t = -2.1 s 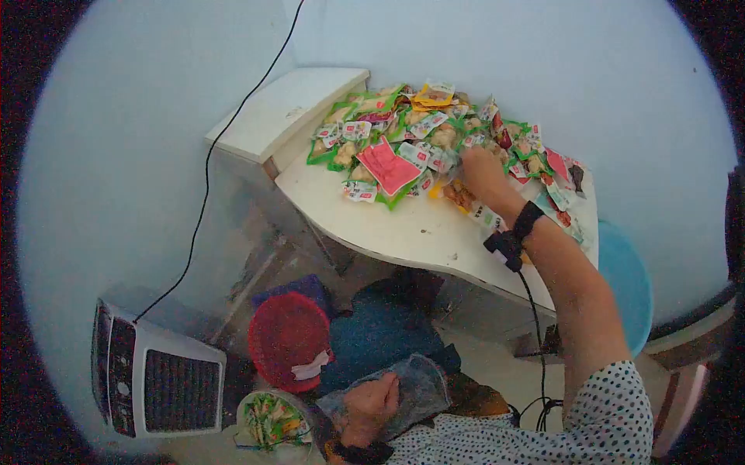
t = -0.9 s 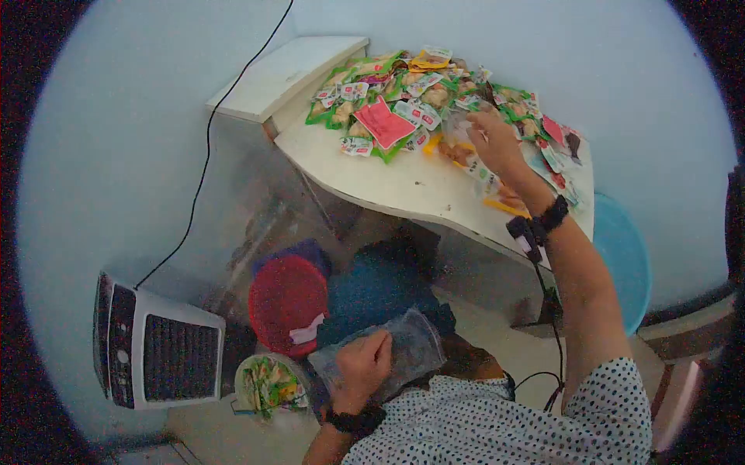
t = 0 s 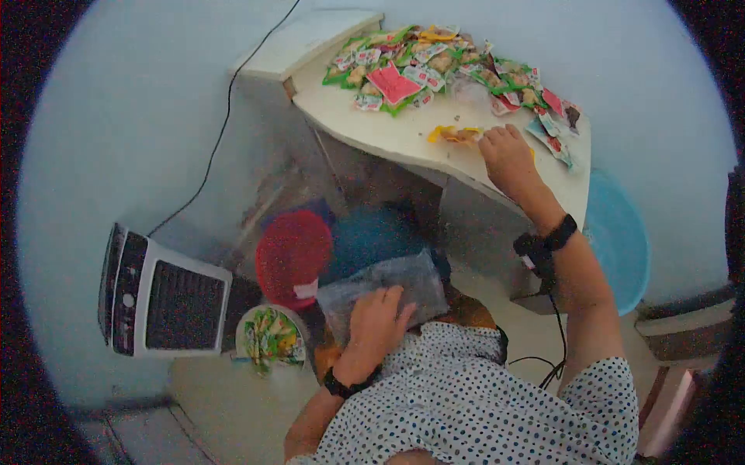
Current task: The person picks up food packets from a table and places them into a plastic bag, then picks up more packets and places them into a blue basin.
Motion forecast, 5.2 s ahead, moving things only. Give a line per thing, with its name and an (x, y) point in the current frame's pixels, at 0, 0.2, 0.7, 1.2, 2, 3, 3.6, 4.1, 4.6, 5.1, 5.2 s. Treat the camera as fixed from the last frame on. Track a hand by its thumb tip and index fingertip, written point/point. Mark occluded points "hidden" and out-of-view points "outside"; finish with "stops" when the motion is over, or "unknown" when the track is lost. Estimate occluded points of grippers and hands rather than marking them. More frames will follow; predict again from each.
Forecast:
clear zip plastic bag: (382, 293) (381, 291) (362, 293) (354, 288) (353, 294) (352, 298) (358, 288) (369, 288) stops
yellow food packet: (461, 136) (467, 158) (464, 157) (477, 176) (435, 300) (357, 316) (351, 305) stops
yellow food packet: (501, 150) (501, 150) (501, 150) (501, 150) (501, 150) (501, 150) (501, 150) (501, 150) (483, 162) (529, 198) (531, 200)
left hand: (409, 306)/(400, 292) (396, 305)/(388, 288) (343, 302)/(344, 287) (419, 314)/(394, 292) (399, 296)/(393, 292) (418, 308)/(414, 302) (425, 313)/(423, 300) (417, 303)/(413, 296) stops
right hand: (491, 152)/(487, 146) (497, 190)/(494, 182) (482, 176)/(491, 143) (485, 172)/(498, 152) (456, 301)/(445, 287) (394, 308)/(382, 301) (397, 315)/(386, 309) (517, 198)/(517, 190) (464, 196)/(482, 156) (546, 228)/(536, 201) (555, 236)/(543, 208)

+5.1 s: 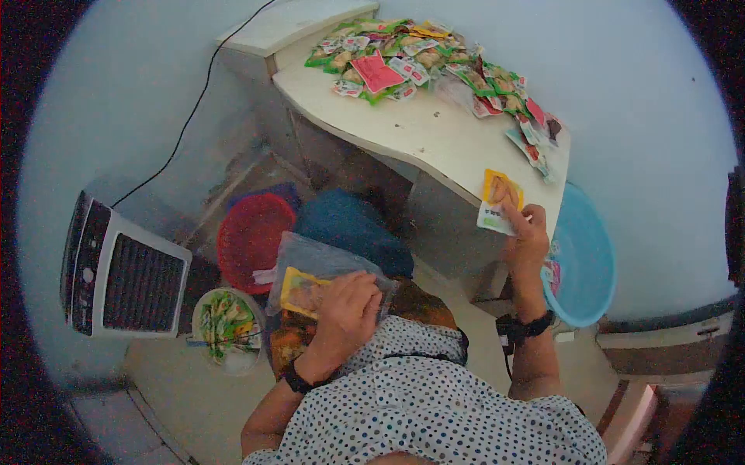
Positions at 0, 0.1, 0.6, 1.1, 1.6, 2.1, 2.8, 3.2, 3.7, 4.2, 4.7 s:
clear zip plastic bag: (328, 279) (329, 279) (334, 283) (319, 282) (314, 280) (313, 277) (313, 277) (322, 281) (325, 284) (323, 283) (312, 261)
yellow food packet: (307, 294) (308, 294) (310, 294) (301, 297) (299, 296) (289, 301) (298, 303) (298, 306) (297, 307) (292, 306) (290, 297)
yellow food packet: (501, 201) (503, 204) (519, 223) (481, 258) (393, 306) (323, 280) (311, 266) (309, 272) (308, 272) (306, 270) (296, 254)
left hand: (376, 297)/(374, 289) (373, 297)/(372, 290) (374, 296)/(372, 291) (367, 302)/(367, 297) (371, 298)/(370, 293) (375, 294)/(377, 280) (378, 291)/(377, 278) (377, 289)/(379, 279) (369, 285)/(368, 272) (367, 292)/(367, 285) (350, 277)/(354, 267)
right hand: (516, 232)/(508, 204) (524, 242)/(514, 212) (540, 241)/(539, 226) (510, 261)/(511, 247) (414, 291)/(401, 284) (364, 291)/(350, 286) (353, 266)/(335, 259) (377, 294)/(366, 281) (400, 272)/(396, 271) (430, 47)/(435, 31) (414, 36)/(424, 29)

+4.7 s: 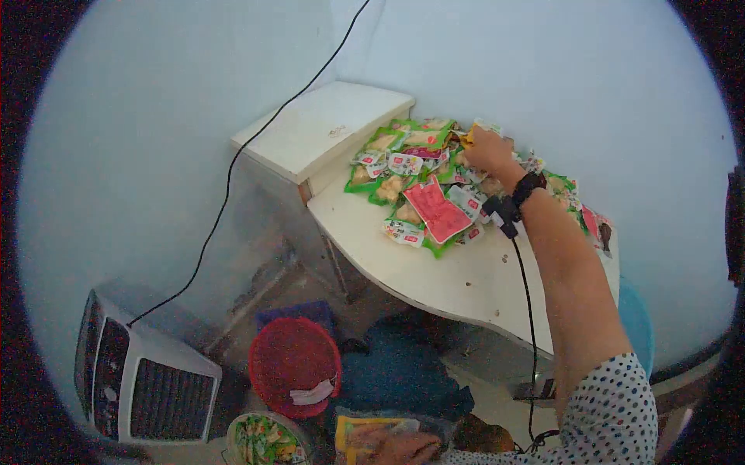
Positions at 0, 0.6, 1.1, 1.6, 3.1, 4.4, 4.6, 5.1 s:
clear zip plastic bag: (390, 437) (398, 436) (411, 449) (411, 454) (394, 456) (415, 462) (416, 462) (411, 456)
yellow food packet: (366, 462) (363, 453) outside outside outside hidden hidden hidden
yellow food packet: (372, 432) (380, 426) (392, 437) (396, 441) (387, 449) (395, 452) (396, 453) (391, 446)
yellow food packet: (477, 137) (493, 132) (553, 275) (550, 280) (471, 447) outside outside outside
yellow food packet: hidden (488, 135) (536, 280) (535, 287) stops
yellow food packet: hidden (487, 138) (527, 291) (535, 312) stops
left hand: (432, 450)/(433, 439) (433, 441)/(436, 431) (448, 454)/(447, 447) (444, 457)/(443, 453) (455, 458)/(454, 451) (460, 456)/(460, 457) (464, 456)/(462, 457) (459, 456)/(457, 449)
right hand: (470, 151)/(478, 139) (507, 145)/(506, 136) (542, 305)/(545, 291) (566, 278)/(582, 240) (488, 445)/(478, 444) (488, 450)/(482, 444) (551, 359)/(545, 353) (517, 284)/(533, 285)

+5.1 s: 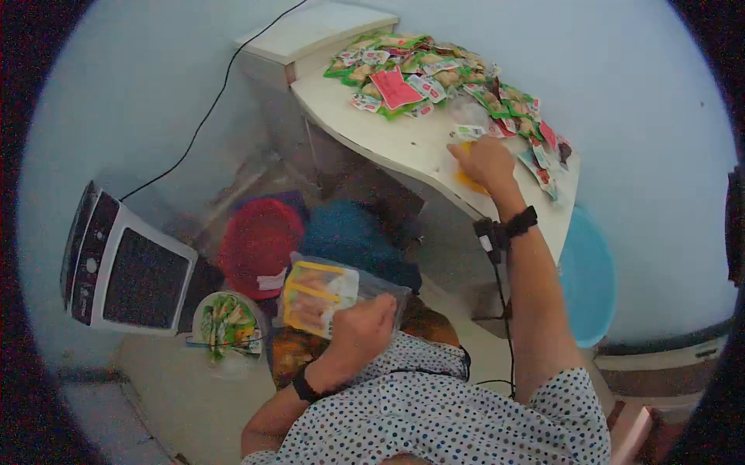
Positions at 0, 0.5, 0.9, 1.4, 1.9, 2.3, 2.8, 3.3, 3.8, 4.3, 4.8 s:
yellow food packet: (312, 312) (311, 312) (312, 315) (310, 315) (308, 316) (303, 316) (306, 318) (335, 325) (321, 322) (325, 329) (329, 330)
yellow food packet: (475, 155) (523, 160) (537, 210) (426, 318) (364, 294) (334, 290) (326, 284) (330, 284) (321, 285) (328, 290) (328, 290)
left hand: (391, 311)/(389, 302) (388, 310)/(388, 300) (391, 309)/(388, 305) (391, 310)/(390, 302) (393, 307)/(388, 306) (395, 309)/(399, 299) (395, 313)/(396, 302) (312, 269)/(301, 252) (298, 282)/(287, 267) (307, 287)/(291, 268) (308, 283)/(289, 265)
right hand: (458, 147)/(478, 157) (521, 156)/(518, 155) (554, 207)/(554, 197) (445, 321)/(437, 301) (383, 316)/(373, 302) (377, 300)/(368, 301) (369, 293)/(367, 286) (365, 286)/(362, 285) (356, 314)/(359, 319) (356, 337)/(360, 340) (356, 317)/(359, 313)

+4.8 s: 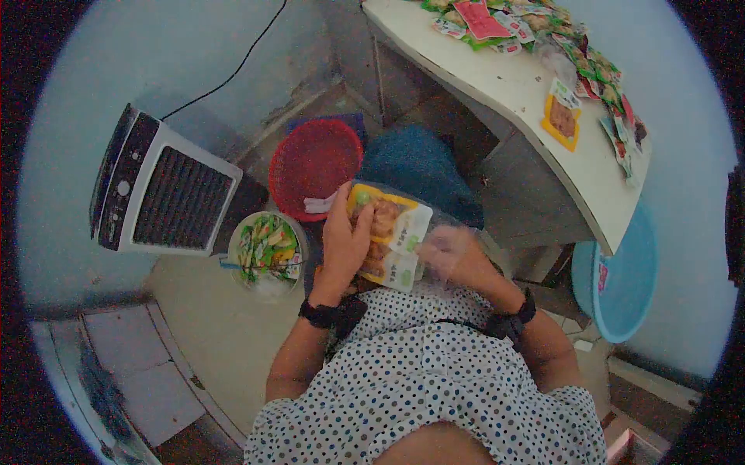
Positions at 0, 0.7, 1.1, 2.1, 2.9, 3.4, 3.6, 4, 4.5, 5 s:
clear zip plastic bag: (402, 238) (404, 238) (407, 238) (369, 234) (372, 277) (365, 255) (371, 256) (370, 259) (373, 238) (381, 226)
left hand: (368, 207)/(348, 185) (409, 219)/(405, 181) (442, 223)/(443, 191) (315, 188)/(317, 179) (279, 272)/(268, 268) (320, 258)/(310, 237) (310, 247)/(302, 241) (309, 256)/(291, 254) (308, 242)/(289, 179) (340, 225)/(350, 220)
right hand: (417, 252)/(419, 248) (429, 241)/(432, 241) (454, 289)/(450, 280) (467, 254)/(474, 249) (493, 239)/(494, 208) (445, 229)/(440, 203) (450, 230)/(447, 204) (449, 235)/(449, 214) (453, 222)/(445, 209) (437, 226)/(441, 164)

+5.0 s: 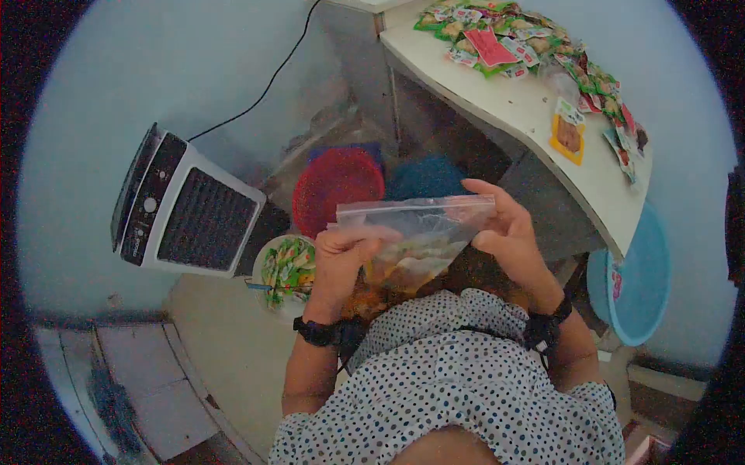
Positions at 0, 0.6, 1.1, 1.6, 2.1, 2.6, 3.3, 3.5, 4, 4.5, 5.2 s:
clear zip plastic bag: (417, 241) (402, 245) (391, 229) (365, 234) (346, 248) (380, 246) (412, 246) (417, 258) stops
yellow food packet: hidden hidden (401, 272) (397, 268) (378, 272) (410, 264) (437, 258) stops
yellow food packet: hidden hidden (373, 253) (358, 265) (343, 269) (368, 276) (396, 262) stops
left hand: (379, 241)/(387, 236) (391, 258)/(376, 214) (384, 275)/(357, 234) (376, 281)/(349, 238) (377, 281)/(309, 234) (370, 264)/(365, 243) (382, 236)/(390, 227) (382, 245)/(385, 246) (386, 251)/(387, 250) (396, 264)/(387, 233) (407, 265)/(399, 246)
right hand: (467, 237)/(467, 184) (424, 254)/(419, 237) (419, 255)/(406, 224) (401, 252)/(376, 228) (394, 263)/(362, 238) (413, 249)/(400, 234) (443, 220)/(429, 209) (453, 239)/(439, 237) (445, 253)/(443, 246) (448, 261)/(447, 240) (442, 265)/(446, 241)

